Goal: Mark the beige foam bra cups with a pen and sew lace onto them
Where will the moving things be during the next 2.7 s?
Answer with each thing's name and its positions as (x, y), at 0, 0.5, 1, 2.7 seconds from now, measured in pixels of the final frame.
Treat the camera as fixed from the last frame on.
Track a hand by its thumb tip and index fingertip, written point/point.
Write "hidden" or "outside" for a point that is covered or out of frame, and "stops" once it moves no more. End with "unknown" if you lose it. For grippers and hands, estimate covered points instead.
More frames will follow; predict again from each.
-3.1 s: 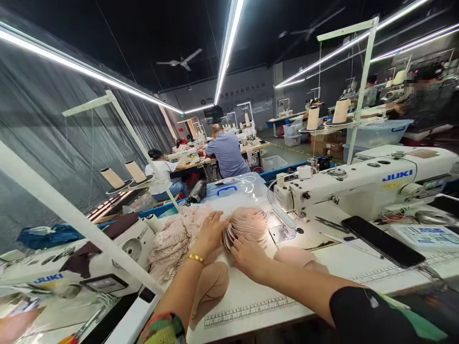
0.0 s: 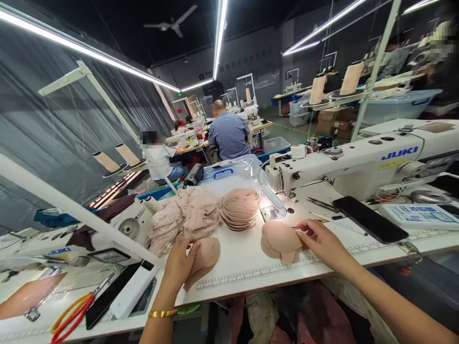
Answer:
left hand: (198, 241)/(196, 239) (217, 219)/(225, 207) (221, 215)/(223, 220) (219, 215)/(221, 221)
right hand: (300, 229)/(299, 228) (254, 232)/(251, 224) unknown

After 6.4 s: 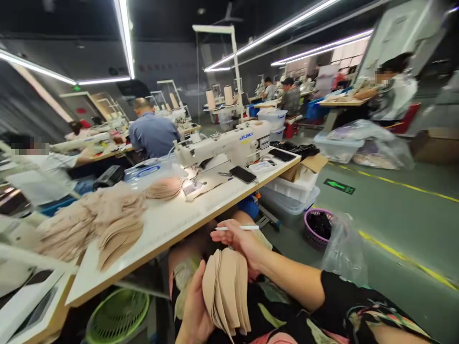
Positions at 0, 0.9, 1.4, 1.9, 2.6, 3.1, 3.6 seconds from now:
white marking pen: (237, 228) (243, 248) (248, 283) (235, 302) (226, 253) (229, 238) (242, 236)
stack of beige foam bra cups: (226, 290) (229, 286) (218, 278) (212, 276) (224, 286) (226, 280) (221, 282)
left hand: (210, 265)/(225, 259) (201, 273)/(211, 257) (194, 275)/(198, 255) (192, 276)/(196, 259) (201, 274)/(212, 262) (198, 268)/(208, 253) (190, 272)/(210, 259)
right hand: (223, 221)/(218, 228) (226, 244)/(224, 237) (224, 273)/(226, 270) (216, 286)/(216, 285) (218, 260)/(210, 254) (223, 237)/(218, 237) (233, 231)/(229, 228)

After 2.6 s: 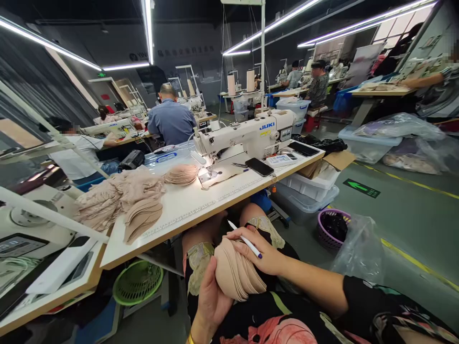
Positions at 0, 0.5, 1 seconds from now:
white marking pen: (245, 240) (248, 226) (258, 225)
left hand: (216, 256)/(227, 246) (213, 250)/(223, 237) (205, 252)/(225, 243)
right hand: (235, 245)/(226, 239) (241, 224)/(234, 224) (250, 219)/(244, 216)

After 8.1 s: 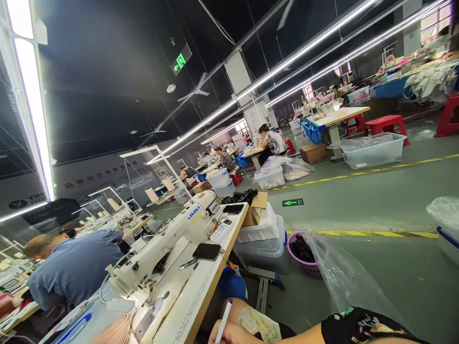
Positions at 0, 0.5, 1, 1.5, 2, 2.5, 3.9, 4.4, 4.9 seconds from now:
white marking pen: (224, 322) (220, 342) outside outside outside outside outside outside outside

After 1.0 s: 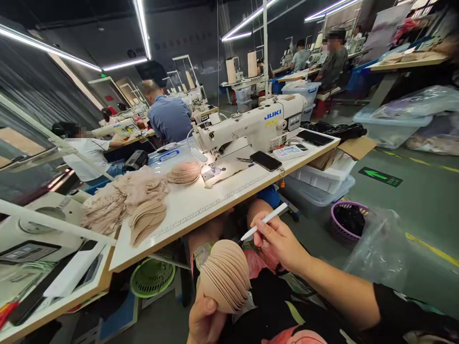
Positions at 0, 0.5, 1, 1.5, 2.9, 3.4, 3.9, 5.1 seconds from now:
white marking pen: (264, 222) (265, 221) (264, 224) (261, 230) (257, 233) (256, 240) (254, 243) (250, 247)
left hand: (213, 300)/(215, 256) (220, 298)/(217, 250) (222, 295)/(220, 248) (228, 295)/(231, 249) (225, 293)/(226, 250) (226, 295)/(226, 256) stops
right hand: (257, 219)/(254, 228) (258, 216)/(258, 228) (256, 222)/(257, 234) (253, 228)/(254, 238) (248, 233)/(250, 247) (244, 244)/(247, 257) (243, 246)/(244, 259) (238, 251)/(240, 263)

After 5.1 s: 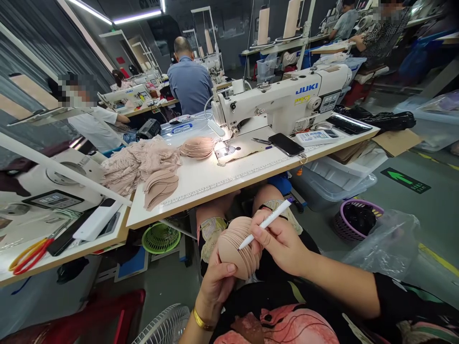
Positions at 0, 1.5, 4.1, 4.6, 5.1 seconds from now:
white marking pen: (265, 225) hidden (290, 210) (271, 195) (269, 199)
stack of beige foam bra cups: (239, 247) hidden hidden hidden (224, 244)

